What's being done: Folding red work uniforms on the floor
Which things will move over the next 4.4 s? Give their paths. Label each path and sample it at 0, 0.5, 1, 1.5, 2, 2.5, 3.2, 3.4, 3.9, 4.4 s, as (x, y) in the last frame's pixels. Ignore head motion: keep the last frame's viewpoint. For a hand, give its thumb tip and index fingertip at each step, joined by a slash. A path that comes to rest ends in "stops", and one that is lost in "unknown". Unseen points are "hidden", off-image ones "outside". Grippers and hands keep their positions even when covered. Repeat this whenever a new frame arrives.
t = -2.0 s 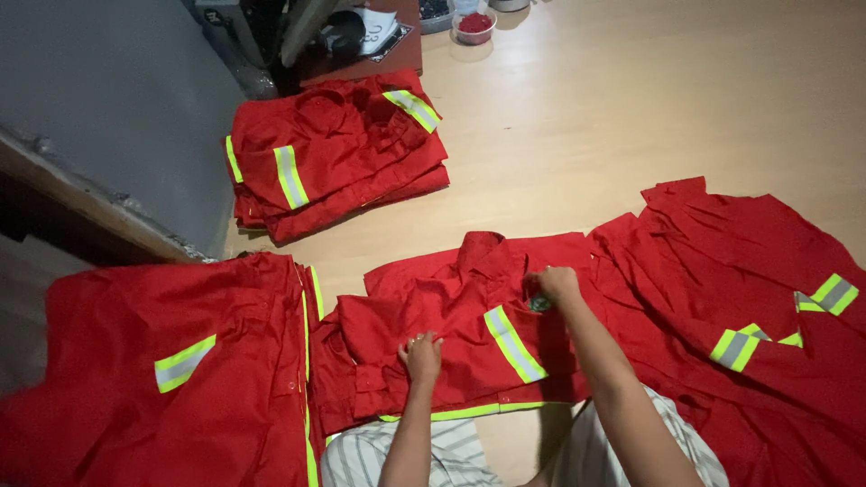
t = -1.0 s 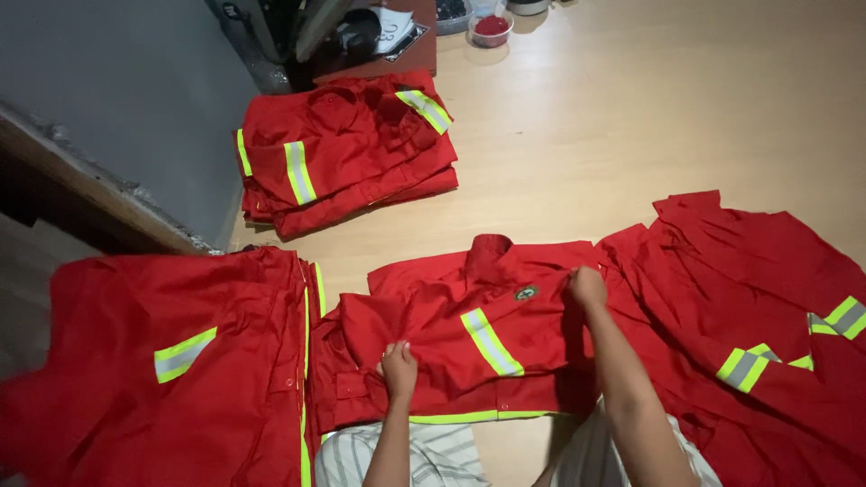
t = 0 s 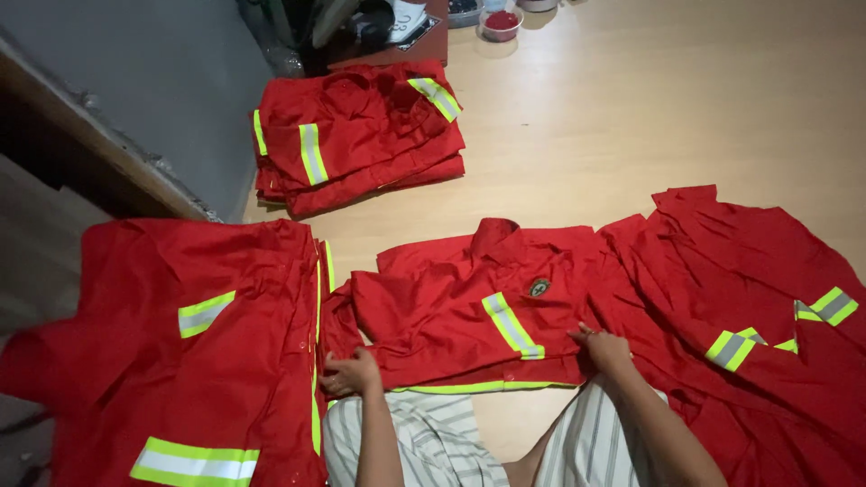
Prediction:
red work shirt with reflective stripes and green badge: (480, 311) (480, 311) (485, 310) (498, 310) stops
left hand: (354, 351)/(327, 354) (341, 350)/(337, 351) (363, 270)/(357, 271) (492, 336)/(484, 319) (422, 334)/(391, 317) (390, 339)/(392, 329) (415, 290)/(407, 276) (422, 285)/(410, 289) (419, 299)/(417, 305) (389, 284)/(389, 283)
right hand: (584, 341)/(568, 336) (595, 362)/(579, 335) (498, 370)/(505, 321) (575, 315)/(575, 316) (582, 299)/(584, 296) (616, 311)/(627, 324) (602, 327)/(612, 335) (595, 325)/(602, 329) (623, 324)/(620, 332) (641, 337)/(640, 341)

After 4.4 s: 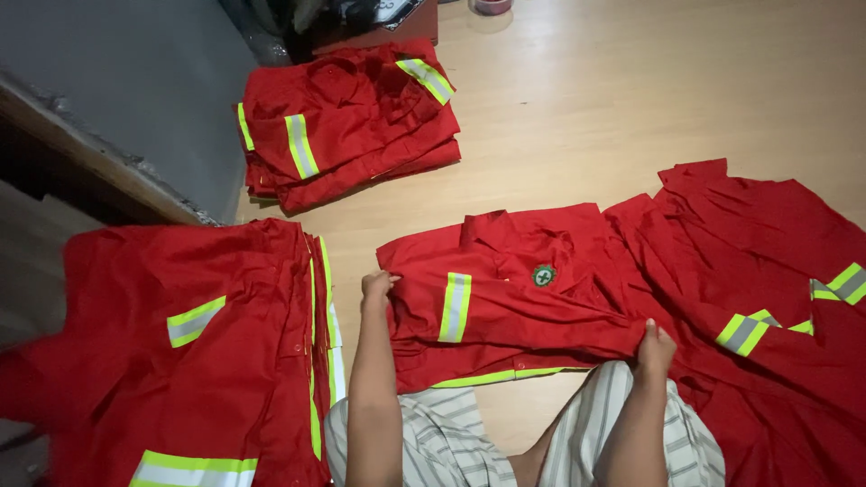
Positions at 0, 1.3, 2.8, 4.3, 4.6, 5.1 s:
red work shirt with reflective stripes and green badge: (498, 298) (496, 302) (497, 302) (484, 273) (486, 277) (484, 282)
left hand: (389, 274)/(389, 273) (391, 340)/(393, 347) (422, 316)/(403, 302) (405, 269)/(370, 254) (392, 314)/(370, 308) (392, 336)/(372, 331)
right hand: (648, 317)/(647, 321) (598, 324)/(602, 316) (613, 331)/(618, 325) (579, 239)/(593, 223) (588, 296)/(604, 290) (592, 300)/(605, 301)

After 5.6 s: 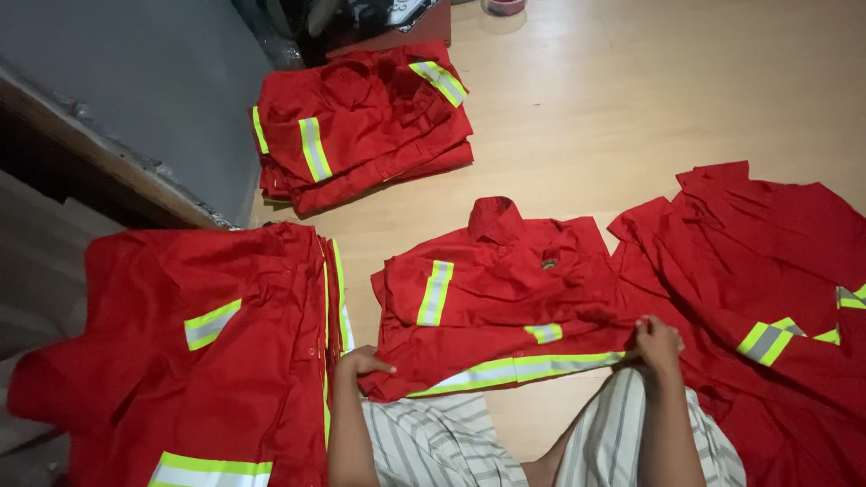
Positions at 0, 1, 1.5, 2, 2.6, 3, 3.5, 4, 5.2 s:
red work shirt with reflective stripes and green badge: (498, 304) (496, 301) (491, 308) (490, 306) (492, 308) (489, 312) (482, 317) (411, 311) (117, 466)
left hand: (399, 376)/(390, 363) (383, 286)/(389, 303) (358, 287)/(360, 290) (381, 317)/(378, 335) (378, 326)/(376, 335) (388, 321)/(374, 339) (390, 326)/(390, 335) (351, 311)/(358, 319) outside
right hand: (637, 319)/(645, 315) (512, 365)/(503, 352) (504, 396)/(485, 379) (496, 396)/(486, 376) (512, 383)/(498, 366) (602, 296)/(624, 293) (575, 307)/(590, 301) (535, 252)/(529, 231) (295, 378)/(306, 356)

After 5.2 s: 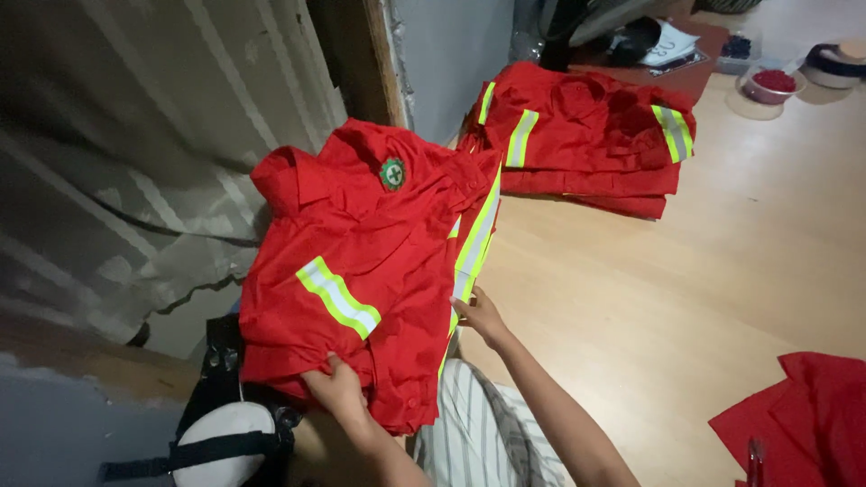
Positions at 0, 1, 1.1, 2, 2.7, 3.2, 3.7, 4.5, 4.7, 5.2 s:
red work shirt with reflective stripes and green badge: (368, 271) (391, 286) (661, 279) stops
red work shirt with reflective stripes and chest logo: outside outside outside outside outside outside outside (712, 396) (710, 397) (699, 385)
left hand: (342, 351)/(310, 358) (419, 324)/(382, 313) (463, 304)/(436, 284) (600, 416)/(614, 406) (598, 429)/(608, 421) (574, 417)/(584, 414) (616, 420)/(621, 417) outside outside (675, 438)/(677, 440)
right hand: (451, 296)/(458, 287) (471, 325)/(465, 315) (488, 333)/(483, 325) (696, 428)/(693, 419) outside outside outside outside outside outside/(730, 459)

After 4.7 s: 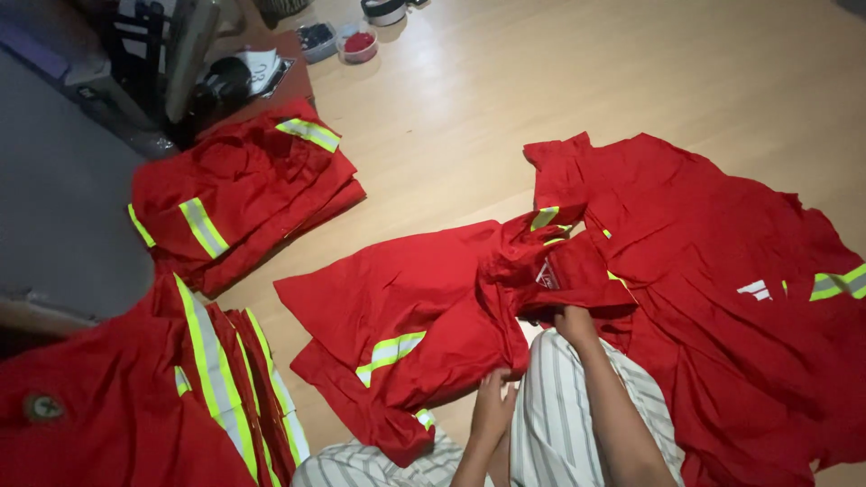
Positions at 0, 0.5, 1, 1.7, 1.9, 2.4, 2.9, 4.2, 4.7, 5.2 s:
red work shirt with reflective stripes and chest logo: (447, 314) (433, 314) (429, 309) (394, 333) (382, 336) (379, 335) (371, 339) (373, 338) (374, 340) (365, 342)
small dark thread snips: hidden hidden hidden (514, 337) (498, 316) (479, 326) (479, 345) (491, 333) (491, 334) (519, 287)
left hand: (511, 385)/(511, 373) (471, 349)/(473, 349) (416, 333)/(410, 335) (419, 430)/(433, 419) (427, 439)/(448, 427) (437, 432)/(444, 427) (445, 334)/(422, 326) (468, 403)/(467, 393) (477, 412)/(467, 394) (440, 442)/(432, 421)
right hand: (550, 320)/(549, 314) (528, 333)/(513, 321) (502, 343)/(503, 337) (512, 339)/(509, 338) (496, 317)/(492, 311) (470, 327)/(473, 324) (472, 342)/(468, 334) (481, 338)/(473, 335) (483, 340)/(474, 335) (506, 288)/(501, 279)

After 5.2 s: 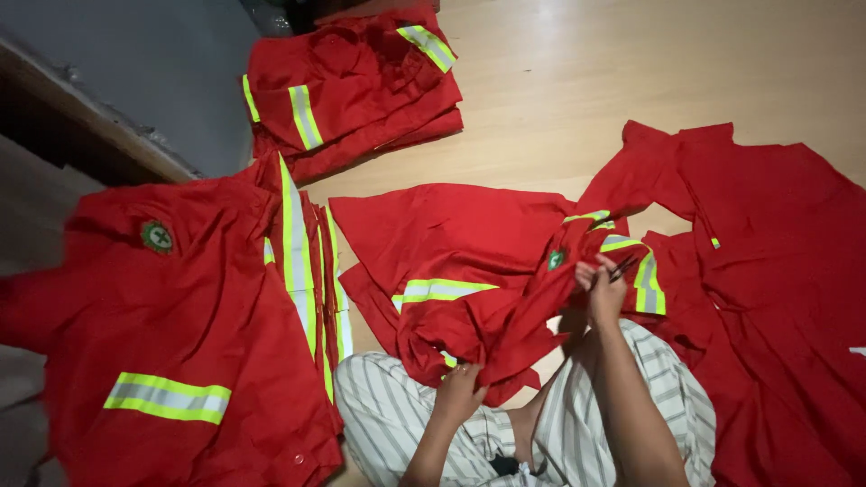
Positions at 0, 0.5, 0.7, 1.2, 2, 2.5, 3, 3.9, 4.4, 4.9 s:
small dark thread snips: (620, 271) (526, 324) (543, 323) (534, 321) (544, 316) (553, 312) (546, 318) (454, 305) (455, 307) (474, 304)
left hand: (485, 387)/(482, 366) (512, 342)/(506, 324) (478, 312)/(465, 303) (481, 335)/(465, 335) (440, 301)/(441, 299) (453, 300)/(440, 288) (443, 301)/(444, 304) (440, 302)/(442, 303) (442, 305)/(443, 306) (394, 306)/(394, 305)
right hand: (601, 267)/(598, 256) (505, 335)/(507, 316) (524, 329)/(532, 331) (519, 323)/(517, 318) (530, 317)/(523, 312) (536, 315)/(533, 316) (534, 326)/(531, 323) (454, 310)/(459, 305) (457, 312)/(460, 309) (470, 311)/(474, 303)

